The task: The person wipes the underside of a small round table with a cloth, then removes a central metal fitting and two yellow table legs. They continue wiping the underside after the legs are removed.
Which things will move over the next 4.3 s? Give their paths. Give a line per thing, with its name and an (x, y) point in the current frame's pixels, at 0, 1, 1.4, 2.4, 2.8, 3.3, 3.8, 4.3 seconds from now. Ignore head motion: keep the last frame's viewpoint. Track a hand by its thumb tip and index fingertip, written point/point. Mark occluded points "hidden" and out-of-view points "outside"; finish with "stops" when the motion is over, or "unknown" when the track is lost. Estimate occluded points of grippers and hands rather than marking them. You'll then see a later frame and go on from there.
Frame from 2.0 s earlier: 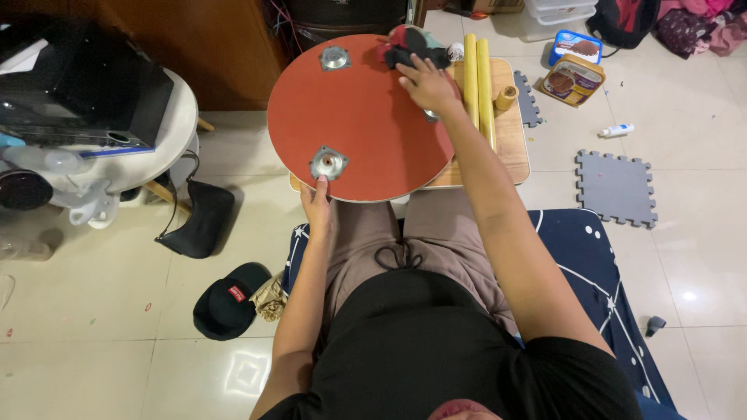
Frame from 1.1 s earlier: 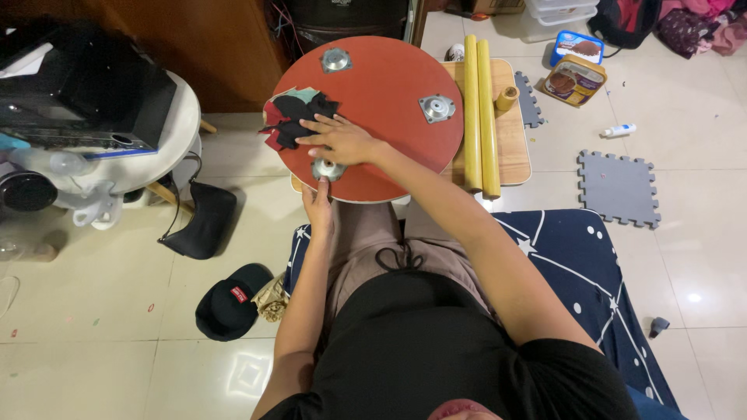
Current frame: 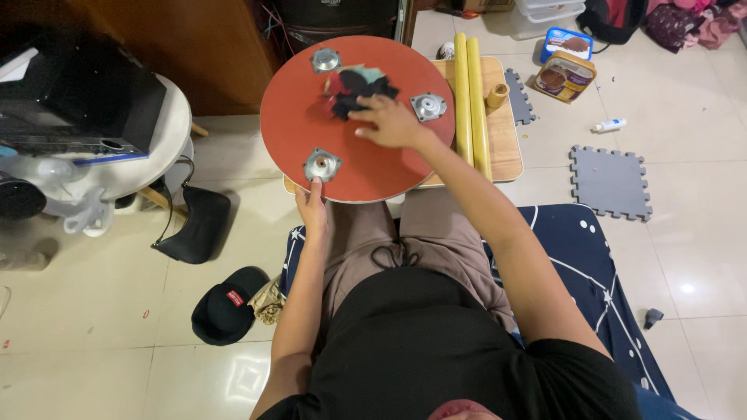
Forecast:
black, red and green cloth: (360, 91) (370, 143) (380, 98) (364, 146) (360, 154) (394, 116) (361, 152) (377, 152)
right hand: (359, 135)/(351, 116) (367, 181)/(359, 172) (361, 121)/(356, 106) (358, 185)/(345, 150) (359, 191)/(342, 161) (383, 144)/(377, 114) (350, 188)/(344, 154) (365, 186)/(357, 154)

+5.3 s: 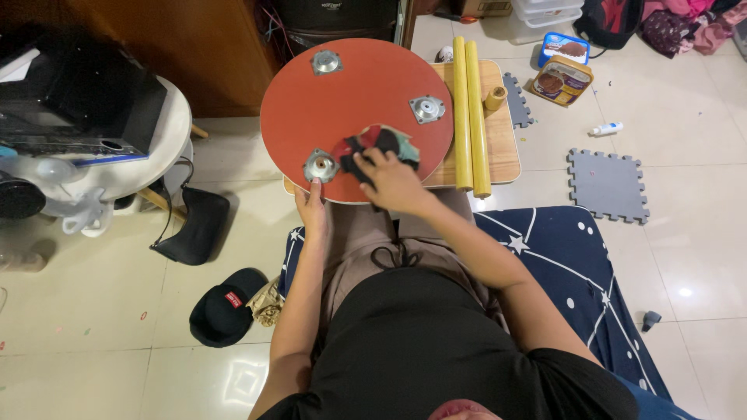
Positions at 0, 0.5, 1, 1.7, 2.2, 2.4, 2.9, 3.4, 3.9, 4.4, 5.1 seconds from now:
black, red and green cloth: (376, 153) (364, 156) (403, 104) (382, 107) (337, 116) (350, 98) (409, 63) (353, 85) (297, 122) (369, 69) (362, 82)
right hand: (363, 189)/(358, 155) (358, 192)/(347, 161) (384, 128)/(380, 99) (370, 134)/(364, 106) (326, 144)/(313, 127) (336, 123)/(327, 105) (397, 85)/(393, 64) (346, 114)/(333, 93) (312, 146)/(283, 140) (362, 95)/(351, 76) (360, 108)/(348, 90)

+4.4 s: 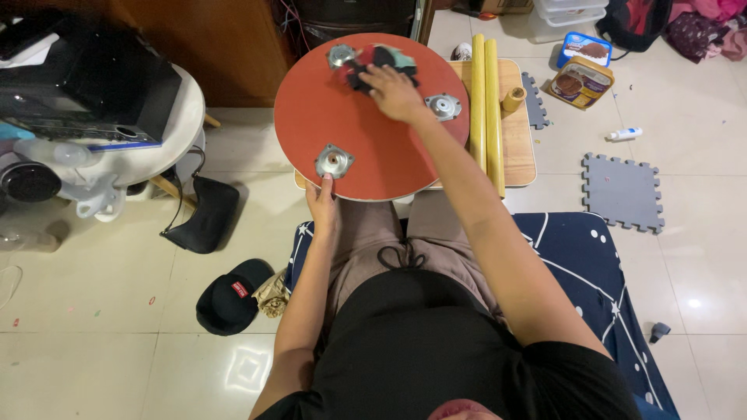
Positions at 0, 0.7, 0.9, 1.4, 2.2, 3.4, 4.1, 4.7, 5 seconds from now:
black, red and green cloth: (382, 68) (375, 80) (347, 101) (345, 115) (392, 121) (387, 131) stops
short yellow wooden leg piece: (514, 100) (514, 100) (514, 100) (514, 100) (514, 100) (514, 100) (509, 101) (405, 127) (348, 146)
right hand: (374, 93)/(363, 74) (372, 107)/(360, 88) (345, 129)/(329, 112) (340, 144)/(327, 127) (373, 151)/(369, 126) (442, 127)/(438, 103) (509, 107)/(509, 83) (403, 143)/(401, 115) (358, 154)/(339, 137)

